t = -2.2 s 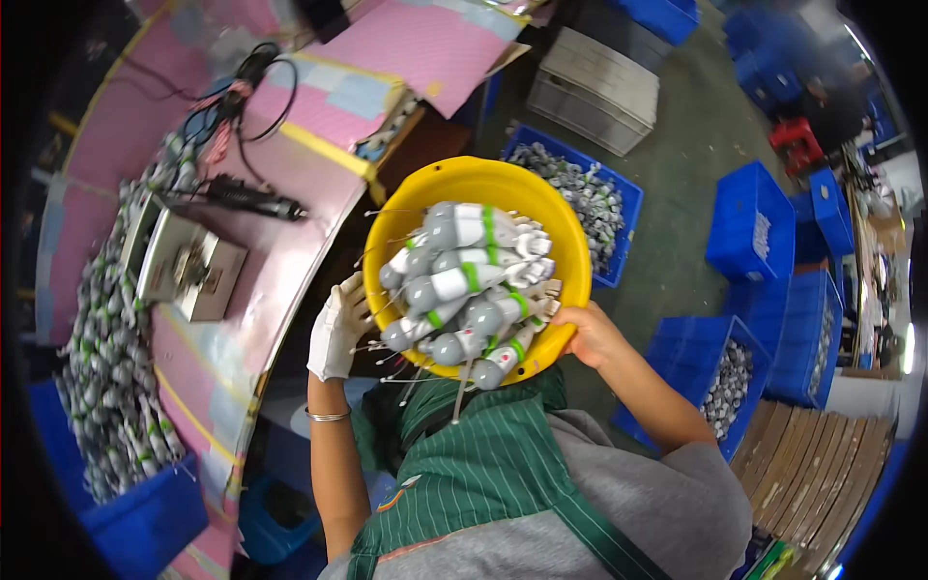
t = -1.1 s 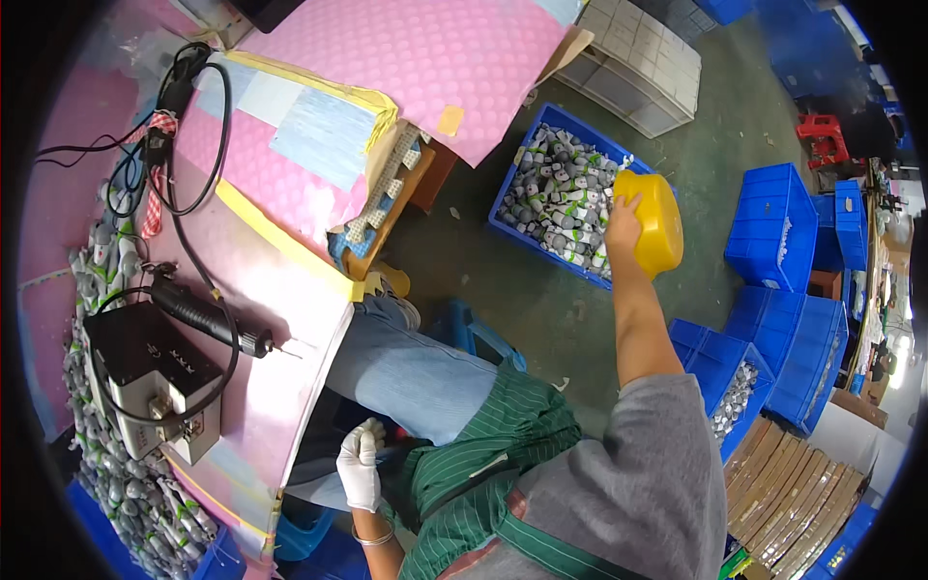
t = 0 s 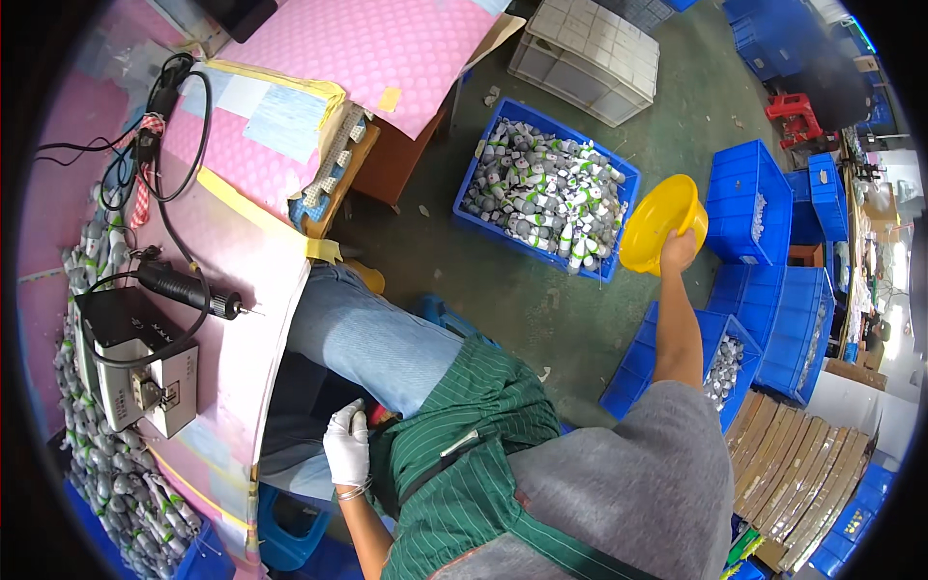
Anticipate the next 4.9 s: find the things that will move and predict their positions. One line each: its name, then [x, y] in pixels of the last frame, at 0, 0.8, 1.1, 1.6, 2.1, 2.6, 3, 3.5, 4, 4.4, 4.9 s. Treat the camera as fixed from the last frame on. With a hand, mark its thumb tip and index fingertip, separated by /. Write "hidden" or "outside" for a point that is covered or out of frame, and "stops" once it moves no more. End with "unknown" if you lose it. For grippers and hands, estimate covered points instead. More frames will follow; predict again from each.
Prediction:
yellow plastic basin: [663, 225] [608, 306] [600, 291] [618, 267] [592, 287] [588, 273] [588, 296] [489, 359] [345, 448] [335, 432] [296, 487]
left hand: [359, 415]/[359, 404] [364, 411]/[363, 400] [360, 413]/[358, 402] [364, 411]/[362, 400] [357, 415]/[355, 405] [357, 415]/[355, 406] [356, 413]/[355, 403] [310, 449]/[340, 405] [305, 459]/[292, 437] [301, 448]/[296, 441] [242, 478]/[242, 469]
right hand: [673, 228]/[682, 232] [643, 299]/[646, 306] [635, 268]/[637, 271] [650, 254]/[653, 259] [631, 278]/[629, 280] [631, 250]/[631, 253] [629, 292]/[627, 294] [593, 281]/[577, 274] [372, 313]/[372, 312] [421, 358]/[420, 351] [217, 290]/[182, 265]

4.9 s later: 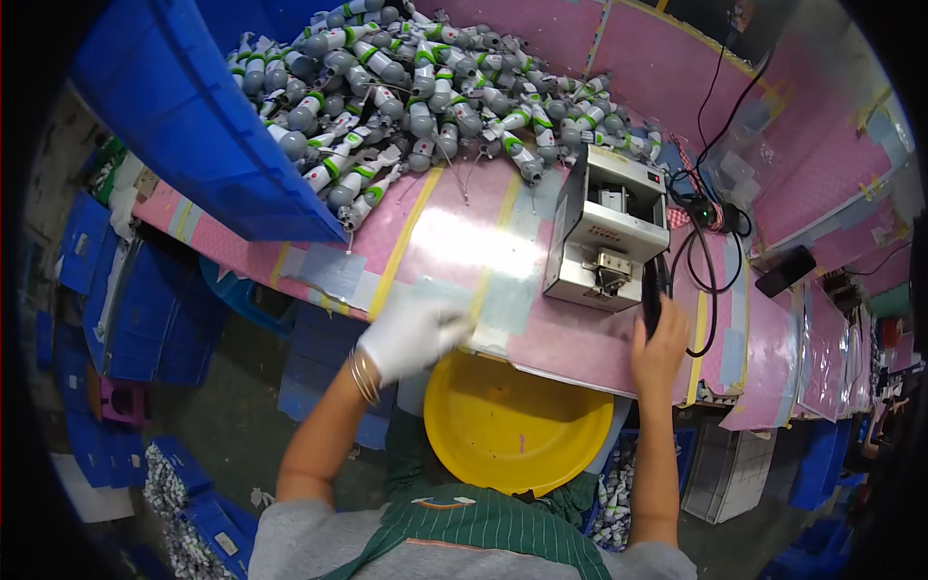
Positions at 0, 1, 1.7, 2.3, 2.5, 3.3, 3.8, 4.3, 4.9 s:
black electric screwdriver: [652, 297] [719, 248] [667, 294] [648, 317] [649, 323] [715, 249] [699, 248] [699, 286] [647, 310]
white, green and grey toy arm: hidden [492, 297] [557, 348] [557, 348] [557, 348] [512, 417] stops
white, green and grey toy arm: hidden [529, 157] [529, 157] [529, 157] [529, 157] [526, 165] [510, 287] [519, 333] [550, 343]
left hand: [468, 333]/[464, 326] [462, 311]/[471, 282] [549, 362]/[555, 335] [551, 363]/[553, 338] [551, 363]/[554, 338] [515, 158]/[523, 149] [487, 278]/[494, 277] [511, 347]/[518, 318] [546, 355]/[547, 333]
right hand: [641, 320]/[664, 294] [686, 224]/[694, 209] [627, 276]/[639, 256] [603, 307]/[622, 296] [608, 307]/[623, 300] [687, 221]/[700, 209] [661, 229]/[675, 217] [673, 262]/[677, 248] [600, 295]/[622, 279]

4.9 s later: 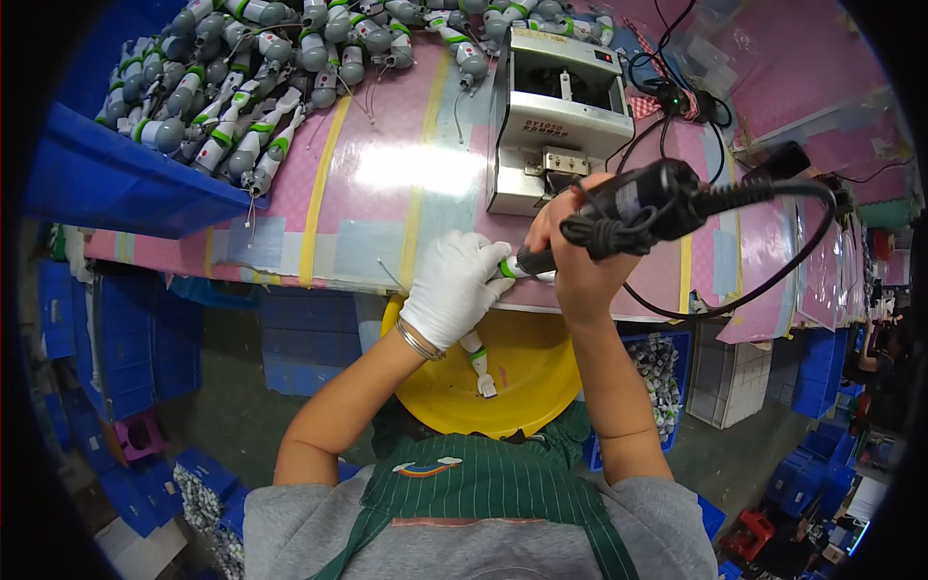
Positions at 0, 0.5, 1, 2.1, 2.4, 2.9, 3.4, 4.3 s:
black electric screwdriver: [616, 222] [614, 234] [619, 219] [656, 178] [622, 201] [602, 224] [599, 222] [716, 176]
white, green and grey toy arm: [508, 267] [510, 266] [516, 292] [460, 360] [460, 360] [460, 360] [460, 360] hidden
white, green and grey toy arm: hidden hidden hidden [481, 271] [498, 268] [497, 264] [500, 266] [468, 342]
left hand: [507, 280]/[503, 255] [505, 284]/[506, 252] [510, 311]/[511, 275] [471, 283]/[480, 246] [485, 284]/[493, 246] [491, 281]/[492, 248] [492, 280]/[493, 249] [404, 187]/[398, 162]
right hand: [554, 206]/[579, 183] [552, 216]/[573, 206] [569, 207]/[585, 182] [610, 153]/[617, 133] [564, 182]/[584, 159] [533, 215]/[555, 197] [534, 211]/[554, 192] [695, 136]/[696, 115]

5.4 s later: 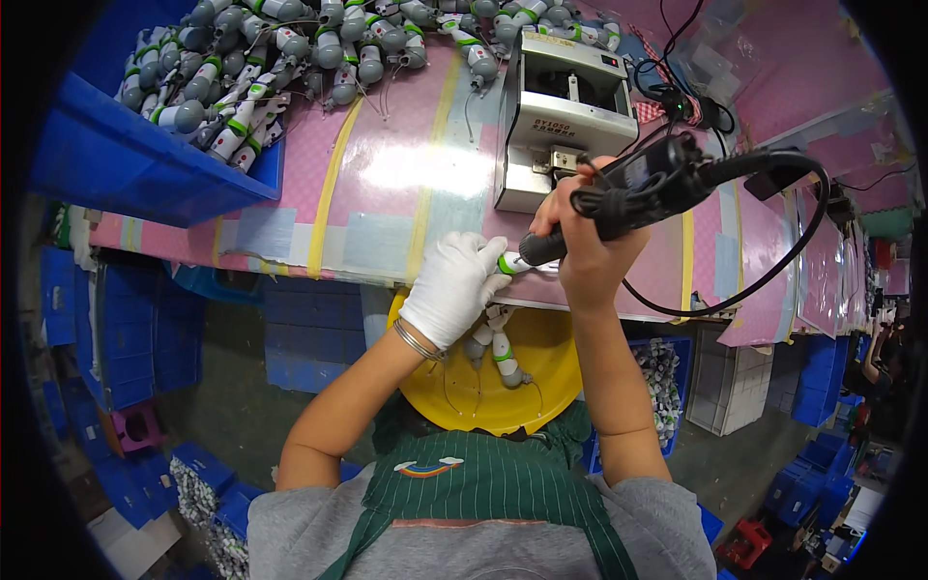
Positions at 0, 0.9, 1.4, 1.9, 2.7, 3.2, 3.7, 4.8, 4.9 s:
black electric screwdriver: [616, 200] [603, 212] [706, 142] [669, 133] [630, 204] [609, 221] [599, 213] [659, 163] [642, 177]
white, green and grey toy arm: [508, 262] [508, 260] [466, 362] stops
white, green and grey toy arm: hidden hidden hidden [369, 139] [507, 265] [509, 264] [508, 261] hidden hidden
white, green and grey toy arm: hidden hidden hidden [408, 100] [408, 100] [408, 100] [408, 100] [476, 249] [496, 254]
left hand: [501, 279]/[499, 250] [501, 276]/[503, 248] [390, 67]/[344, 39] [383, 165]/[364, 131] [496, 280]/[504, 250] [499, 279]/[505, 249] [500, 277]/[504, 250] [461, 262]/[466, 226] [484, 271]/[492, 236]
right hand: [560, 189]/[583, 164] [552, 196]/[569, 189] [666, 106]/[676, 93] [618, 107]/[633, 100] [574, 187]/[594, 169] [550, 209]/[565, 197] [551, 196]/[568, 192] [610, 136]/[624, 124] [595, 156]/[612, 140]

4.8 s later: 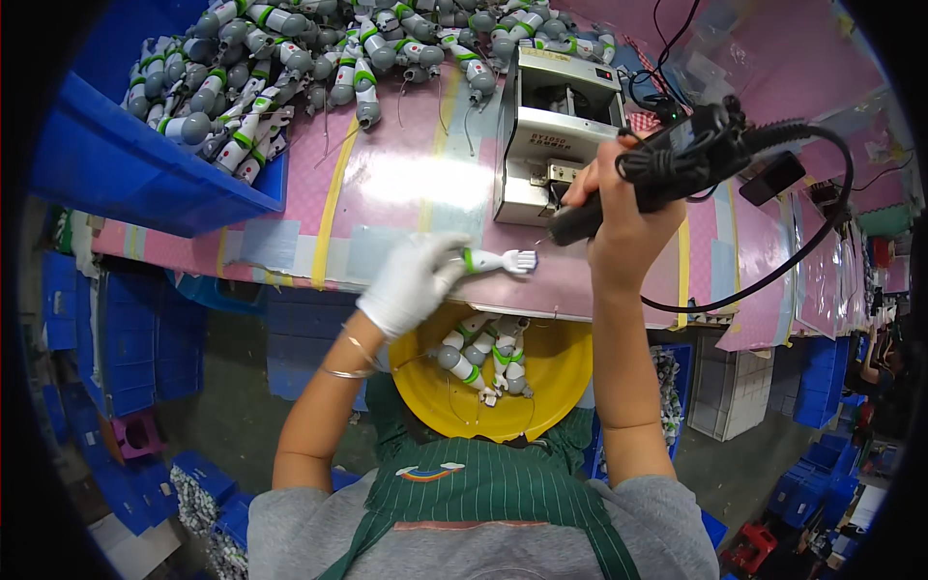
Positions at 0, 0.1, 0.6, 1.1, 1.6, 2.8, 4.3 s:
black electric screwdriver: [650, 174] [634, 189] [605, 221] [600, 233] [618, 206] [616, 201] [688, 179]
white, green and grey toy arm: [476, 261] [495, 266] [502, 266] [504, 288] [506, 310] [502, 372] [502, 372]
white, green and grey toy arm: [365, 88] [365, 88] [365, 88] [365, 88] [365, 88] [506, 274] [492, 341]
left hand: [461, 274]/[466, 239] [483, 282]/[491, 248] [493, 286]/[500, 252] unknown
right hand: [602, 150]/[616, 138] [588, 169]/[605, 154] [538, 214]/[563, 194] [542, 214]/[558, 203] [570, 191]/[589, 172] [556, 194]/[585, 162] [647, 147]/[662, 134]

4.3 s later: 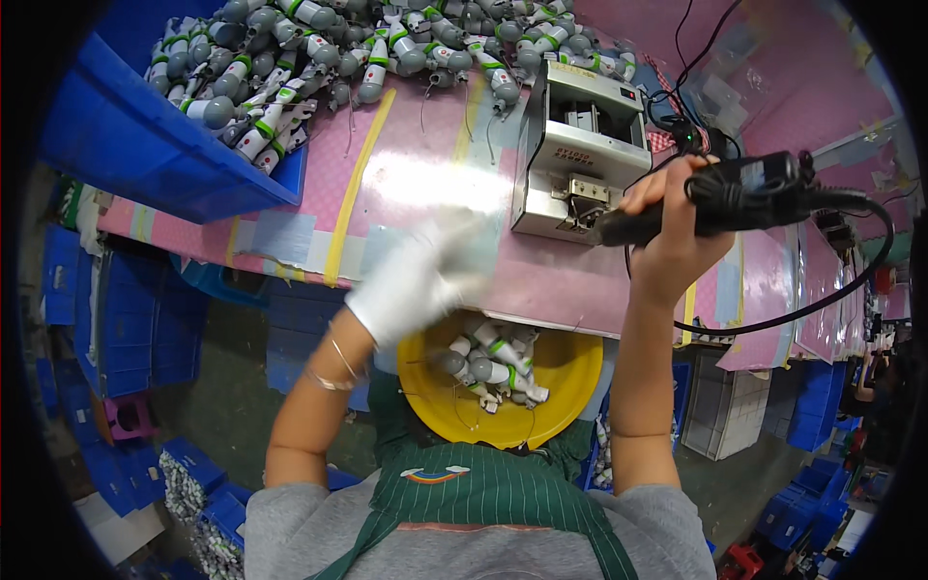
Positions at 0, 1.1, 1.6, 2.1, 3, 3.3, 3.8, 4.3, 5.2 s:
black electric screwdriver: [703, 200] [645, 225] [625, 256] [621, 265] [694, 170] [675, 159] [641, 221] [632, 224] [611, 233]
white, green and grey toy arm: [376, 68] [516, 300] [521, 286] [523, 283] [480, 342] [480, 342] hidden hidden hidden
white, green and grey toy arm: hidden [388, 118] [388, 118] [388, 118] [370, 115] [392, 163] [523, 278] stops
left hand: [484, 281]/[479, 220] [500, 278]/[504, 266] [503, 262]/[505, 250] [516, 303]/[517, 274] [416, 132]/[394, 103] [391, 172]/[376, 158] [502, 293]/[515, 262] [506, 294]/[517, 264] [509, 289]/[515, 264]
right hand: [667, 168]/[681, 156] [600, 207]/[620, 187] [571, 236]/[595, 221] [561, 245]/[584, 233] [647, 140]/[665, 134] [620, 137]/[638, 133] [592, 202]/[614, 182] [575, 210]/[599, 193] [558, 220]/[575, 215]

